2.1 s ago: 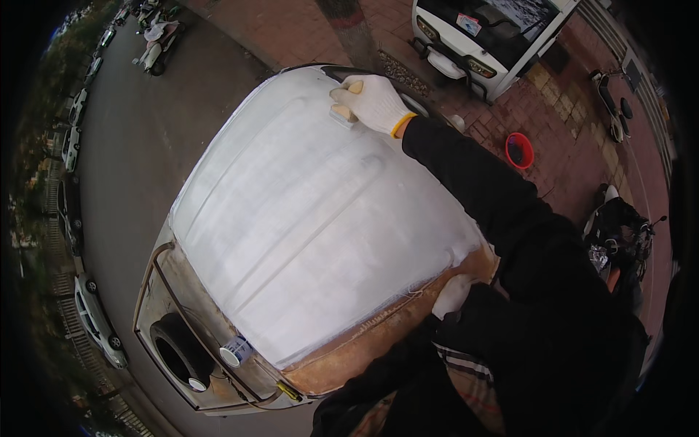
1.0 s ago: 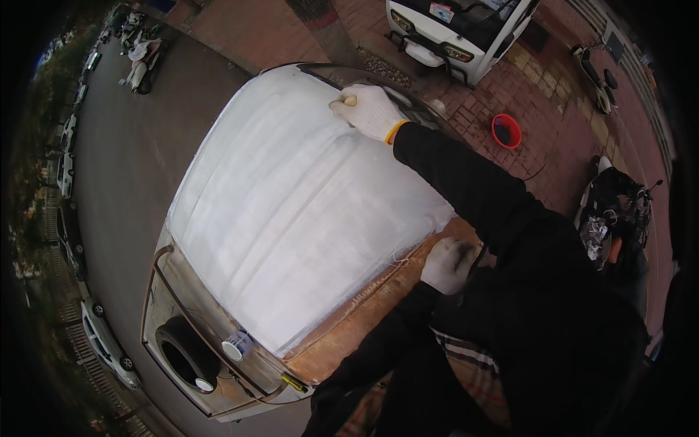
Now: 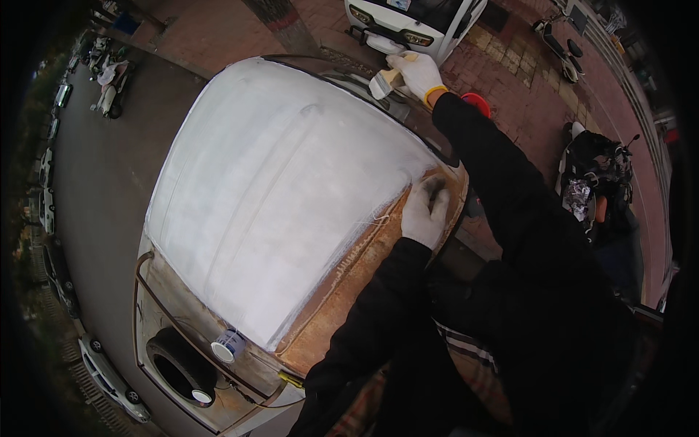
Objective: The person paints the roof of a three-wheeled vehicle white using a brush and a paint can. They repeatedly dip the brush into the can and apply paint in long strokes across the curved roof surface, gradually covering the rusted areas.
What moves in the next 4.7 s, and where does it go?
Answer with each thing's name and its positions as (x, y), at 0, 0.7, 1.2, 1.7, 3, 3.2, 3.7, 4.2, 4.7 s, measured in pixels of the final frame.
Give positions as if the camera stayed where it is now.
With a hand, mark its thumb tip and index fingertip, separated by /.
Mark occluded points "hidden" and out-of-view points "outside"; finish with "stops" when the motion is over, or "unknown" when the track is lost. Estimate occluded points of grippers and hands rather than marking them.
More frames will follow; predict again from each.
wooden-handled paintbrush: (389, 79) (381, 82) (361, 103) (340, 168) (380, 180) (363, 207) (398, 196) (451, 140) (431, 161)
left hand: (444, 192)/(440, 178) (433, 208)/(431, 201) (435, 209)/(433, 200) (435, 208)/(435, 202) (433, 249)/(432, 241) (433, 250)/(433, 241) (433, 251)/(435, 238) (436, 250)/(436, 246) (433, 252)/(434, 248)
right hand: (388, 59)/(389, 63) (373, 59)/(378, 67) (357, 74)/(362, 85) (333, 157)/(336, 154) (361, 186)/(370, 181) (345, 215)/(351, 208) (378, 203)/(383, 197) (461, 122)/(457, 125) (442, 134)/(439, 139)

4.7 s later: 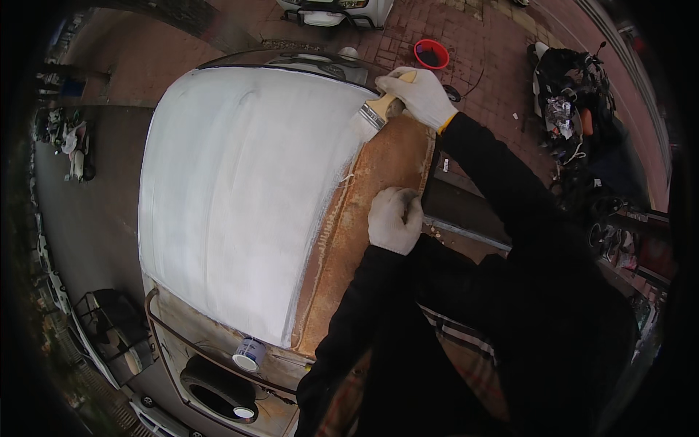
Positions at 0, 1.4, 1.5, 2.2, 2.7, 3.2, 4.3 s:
wooden-handled paintbrush: (382, 107) (296, 31) (259, 33) (340, 79) (283, 37) (282, 67) (214, 50)
left hand: (414, 200)/(415, 196) (415, 180)/(412, 169) (408, 176)/(402, 165) (407, 170)/(403, 161) (407, 173)/(403, 163) (407, 174)/(401, 161) (413, 184)/(409, 172)
right hand: (384, 76)/(385, 83) (310, 15)/(309, 18) (261, 19)/(263, 21) (347, 63)/(346, 67) (300, 23)/(296, 26) (293, 50)/(292, 54) (214, 39)/(217, 41)

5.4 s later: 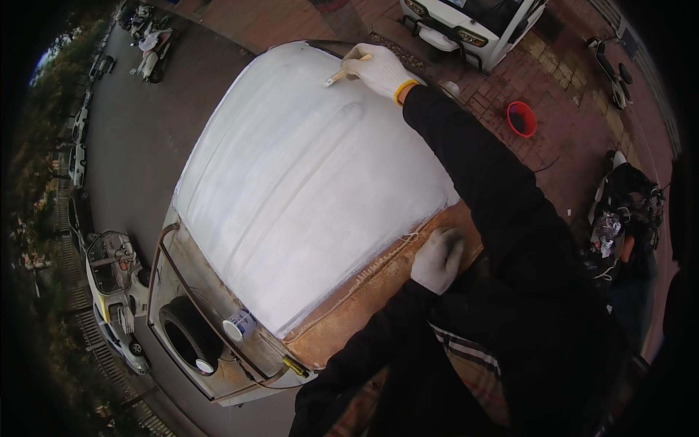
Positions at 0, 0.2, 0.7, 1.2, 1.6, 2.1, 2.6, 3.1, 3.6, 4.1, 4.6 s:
wooden-handled paintbrush: (339, 75) (387, 105) (435, 99) (490, 194) (461, 179) (445, 140) (426, 154) (425, 221) (397, 242) (500, 266) (535, 315)
left hand: (460, 244)/(459, 232) (463, 242)/(462, 232) (461, 242)/(461, 234) (462, 242)/(461, 232) (443, 265)/(444, 255) (252, 383)/(248, 382) (265, 352)/(258, 360) (258, 344)/(258, 349) (254, 347)/(253, 350) (248, 343)/(235, 343) (252, 340)/(230, 343)
right hand: (349, 66)/(350, 67) (399, 100)/(399, 101) (454, 96)/(448, 93) (505, 187)/(502, 184) (477, 179)/(474, 175) (492, 143)/(478, 130) (449, 163)/(452, 134) (450, 199)/(434, 193) (425, 255)/(411, 228) (521, 283)/(522, 264) (553, 332)/(555, 315)

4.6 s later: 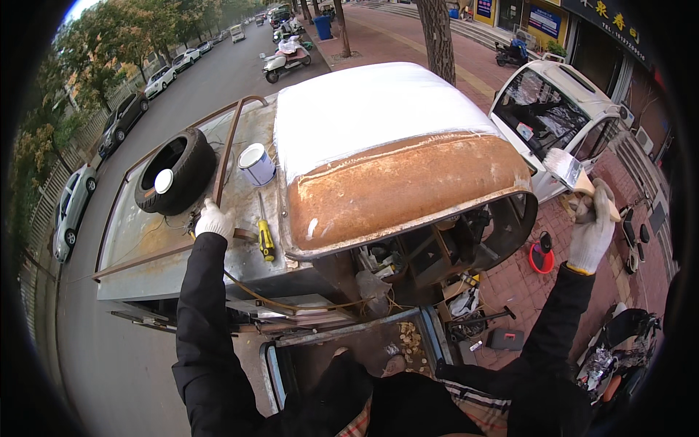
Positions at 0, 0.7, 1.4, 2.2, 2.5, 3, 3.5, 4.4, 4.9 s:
wooden-handled paintbrush: (578, 179) (253, 113) (303, 107) (406, 177) (348, 192) (268, 230) (227, 234) (257, 232) (247, 233)
small open can of white paint: (257, 165) (257, 165) (256, 163) (198, 219) (244, 248) stops
left hand: (232, 210)/(207, 200) (230, 216)/(218, 205) (250, 183)/(223, 143) (199, 237)/(187, 172) (246, 271)/(223, 215) (247, 276)/(213, 228) (251, 275)/(221, 232) stops
right hand: (600, 189)/(593, 178) (245, 106)/(259, 103) (305, 93)/(315, 89) (430, 176)/(427, 164) (370, 189)/(367, 175) (272, 223)/(278, 211) (216, 238)/(228, 227) (262, 216)/(267, 215) (249, 218)/(257, 214)

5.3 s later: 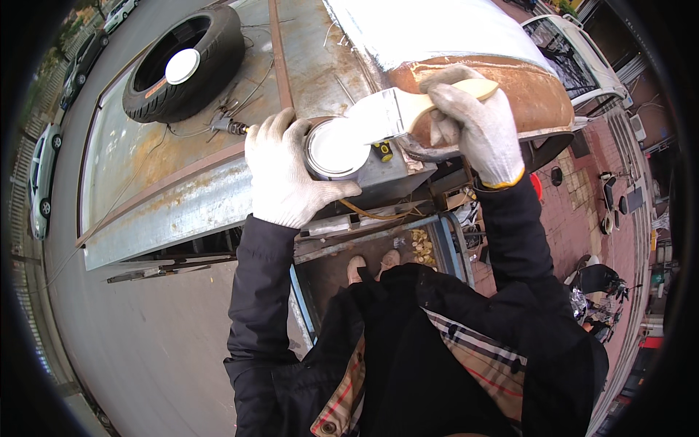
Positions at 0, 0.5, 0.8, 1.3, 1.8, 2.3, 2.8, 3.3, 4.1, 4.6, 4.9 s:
wooden-handled paintbrush: (408, 109) (470, 106) (504, 61) (438, 50) (383, 32) (381, 53) (418, 109) (396, 82) (406, 97) (356, 26) (395, 66)
right hand: (437, 91)/(424, 87) (498, 99)/(488, 96) (528, 56)/(515, 53) (451, 34)/(444, 37) (377, 18)/(385, 21) (373, 41)/(382, 44) (414, 84)/(423, 89) (392, 70)/(400, 70) (392, 82)/(401, 82) (349, 14)/(356, 16) (380, 47)/(387, 50)

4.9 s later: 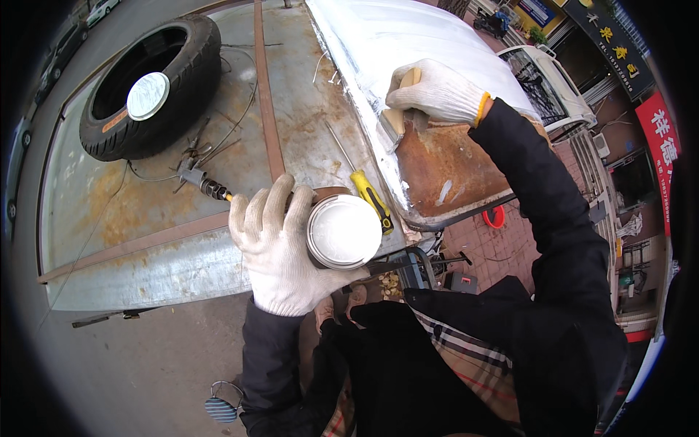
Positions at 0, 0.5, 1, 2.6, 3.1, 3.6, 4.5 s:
wooden-handled paintbrush: (396, 118) (345, 52) (343, 37) (371, 74) (423, 134) (394, 132) (394, 137)
right hand: (385, 95)/(388, 98) (341, 43)/(346, 39) (340, 31)/(343, 34) (358, 58)/(368, 62) (426, 116)/(430, 124) (394, 123)/(395, 122) (388, 109)/(398, 118)

